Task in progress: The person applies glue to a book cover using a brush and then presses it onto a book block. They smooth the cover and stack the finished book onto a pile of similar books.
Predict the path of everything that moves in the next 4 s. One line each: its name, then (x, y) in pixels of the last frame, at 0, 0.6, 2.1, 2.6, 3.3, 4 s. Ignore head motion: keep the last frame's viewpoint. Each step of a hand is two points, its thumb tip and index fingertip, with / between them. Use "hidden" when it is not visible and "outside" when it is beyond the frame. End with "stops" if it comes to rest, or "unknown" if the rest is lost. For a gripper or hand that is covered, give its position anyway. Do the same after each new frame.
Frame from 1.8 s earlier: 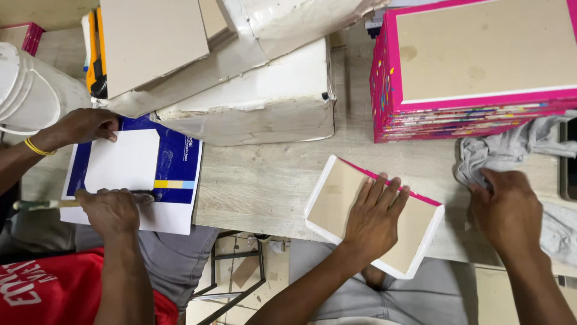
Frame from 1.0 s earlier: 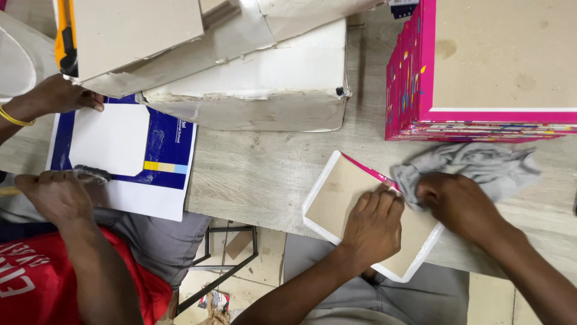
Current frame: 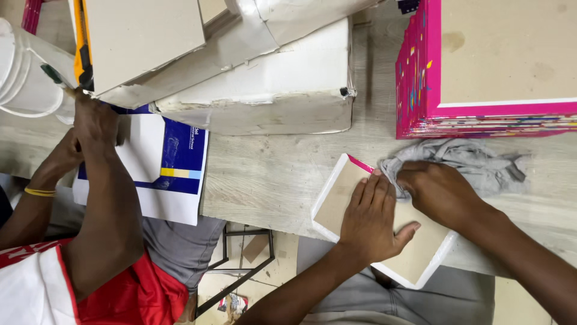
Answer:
cardboard book cover with pink and white edges: (386, 221) (384, 230) (387, 229) (388, 235) (380, 237) (410, 240)
grey cloth rag: (455, 164) (463, 172) (480, 222) (567, 237) (566, 230) (566, 230)
left hand: (419, 229)/(392, 189) (395, 226)/(369, 186) (386, 217)/(367, 196) (329, 245)/(331, 245) (349, 242)/(355, 235) (344, 220)/(343, 215)
right hand: (424, 197)/(413, 199) (447, 220)/(433, 219) (449, 210)/(451, 222) (529, 202)/(550, 172) (418, 241)/(419, 219) (426, 228)/(440, 206)

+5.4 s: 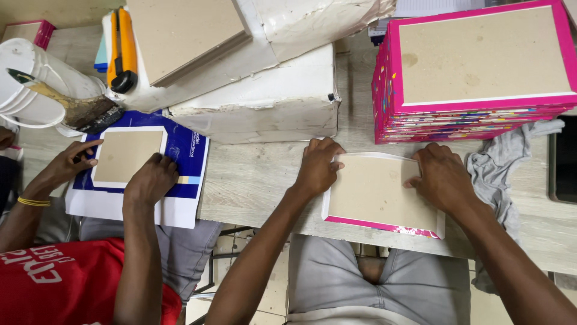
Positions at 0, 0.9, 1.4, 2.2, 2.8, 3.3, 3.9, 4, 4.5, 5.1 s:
cardboard book cover with pink and white edges: (384, 194) (386, 199) (374, 217) (372, 219) (373, 220) (373, 219) (374, 217) (373, 220) (369, 219) (368, 215)
grey cloth rag: (496, 181) (496, 181) (496, 181) (484, 154) (454, 146) (459, 151) (490, 167) (484, 170) (433, 147) (466, 179)
left hand: (341, 169)/(344, 163) (375, 179)/(378, 169) (385, 207)/(397, 189) (373, 213)/(389, 204) (374, 218)/(384, 211) (368, 212)/(381, 208) (392, 220)/(380, 180) (387, 217)/(377, 181) (380, 212)/(367, 193) (379, 209)/(373, 179)
right hand: (408, 190)/(415, 167) (408, 196)/(415, 178) (397, 234)/(415, 213) (480, 180)/(480, 171) (391, 195)/(390, 199) (391, 192)/(383, 194) (419, 240)/(417, 216) (426, 240)/(417, 220) (362, 175)/(365, 180) (421, 225)/(407, 222)

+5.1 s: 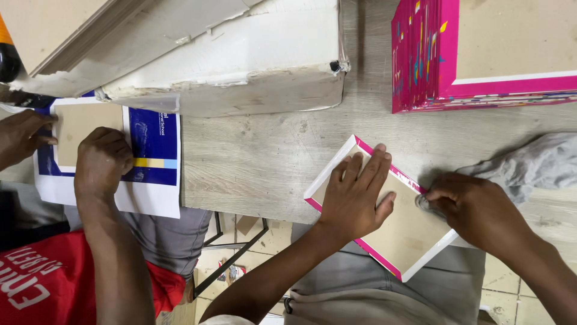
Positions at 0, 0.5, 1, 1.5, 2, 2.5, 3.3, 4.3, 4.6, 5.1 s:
cardboard book cover with pink and white edges: (380, 208) (381, 211) (387, 223) (385, 201) (391, 245) (416, 208) (436, 298) (421, 300) (427, 303) (425, 278)
grey cloth rag: (518, 170) (547, 188) outside outside stops
left hand: (394, 199)/(388, 163) (394, 198)/(386, 162) (385, 242)/(363, 240) (388, 243)/(397, 248) (107, 177)/(110, 164) (182, 251)/(157, 243) (379, 297)/(391, 284) (368, 255)/(371, 248) (372, 259)/(372, 264) (232, 231)/(271, 218)
right hand: (441, 209)/(425, 206) (445, 209)/(430, 210) (525, 204)/(512, 199) (419, 172)/(410, 172) (418, 192)/(404, 186) (443, 180)/(439, 200) (402, 253)/(404, 255) (379, 250)/(377, 250) (386, 256)/(400, 272) (463, 222)/(442, 222)

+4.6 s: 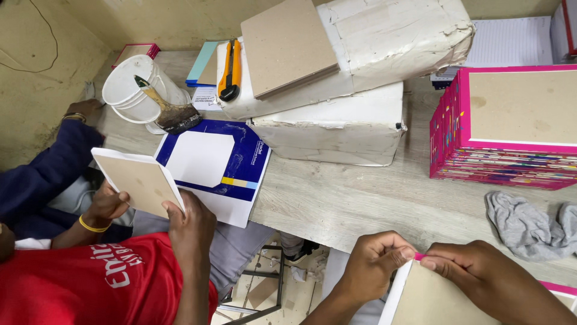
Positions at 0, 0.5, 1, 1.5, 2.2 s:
cardboard book cover with pink and white edges: (460, 305) (457, 289) (422, 264) (397, 272) (402, 288)
left hand: (413, 254)/(413, 264) (294, 235)/(327, 231) (230, 165)/(235, 162) (407, 258)/(401, 261) (424, 256)/(427, 256)
right hand: (424, 267)/(436, 288) (485, 237)/(470, 241) (499, 223)/(470, 216) (419, 261)/(404, 251) (436, 261)/(439, 263)

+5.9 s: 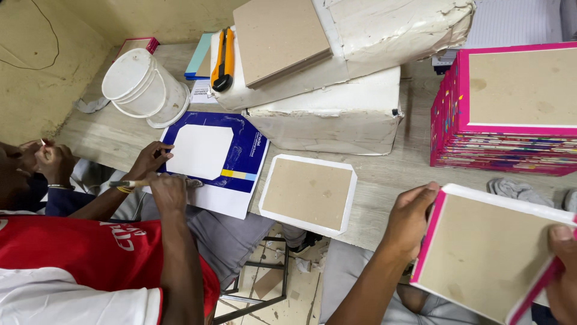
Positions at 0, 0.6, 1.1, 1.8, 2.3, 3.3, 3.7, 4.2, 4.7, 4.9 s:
cardboard book cover with pink and white edges: (491, 255) (425, 236) (433, 231) (423, 245) (423, 251) (421, 249) (421, 249) (415, 254) (467, 259) (475, 274)
grey cloth rag: (527, 194) (527, 194) (527, 194) (527, 194) (527, 194) (510, 188) (556, 221) (551, 201) stops
left hand: (436, 191)/(446, 201) (393, 195)/(376, 199) (409, 186)/(401, 184) (424, 216)/(435, 187) (421, 223)/(439, 202) (403, 225)/(416, 219) (412, 234)/(415, 215) (375, 268)/(362, 278) (426, 293)/(428, 280) (431, 240)/(431, 237)
right hand: (559, 233)/(544, 215) (485, 209)/(473, 207) (472, 185)/(468, 190) (437, 221)/(460, 202) (481, 226)/(486, 202) (460, 227)/(443, 221) (525, 244)/(534, 228) (456, 215)/(481, 235) (532, 204)/(541, 232) (539, 214)/(541, 240)

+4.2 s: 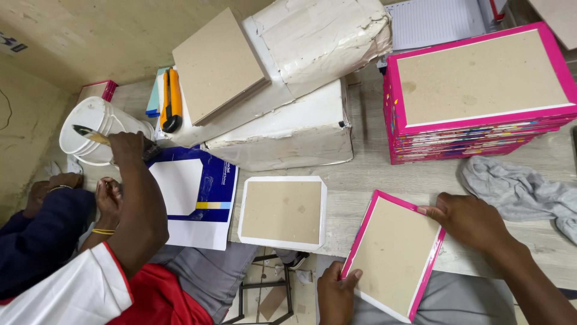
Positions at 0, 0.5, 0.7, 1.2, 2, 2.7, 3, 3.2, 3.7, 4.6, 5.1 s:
cardboard book cover with pink and white edges: (393, 255) (434, 257) (439, 274) (449, 272) (398, 304) (398, 303) (393, 315) (393, 317) (386, 311) (430, 295) (440, 310)
left hand: (359, 276)/(348, 290) (404, 298)/(406, 282) (392, 249)/(396, 243) (395, 251)/(409, 247) (396, 286)/(397, 283) (407, 288)/(397, 290) (400, 291)/(399, 287) (401, 286)/(401, 285) (382, 263)/(380, 285) (405, 264)/(404, 266) (413, 270)/(416, 260)
right hand: (422, 211)/(449, 226) (480, 194)/(492, 220) (484, 205)/(492, 229) (489, 230)/(484, 235) (415, 286)/(404, 280) (414, 282)/(408, 287) (416, 287)/(421, 295) (418, 287)/(423, 290) (408, 293)/(381, 267) (416, 272)/(404, 263) (430, 272)/(427, 284)

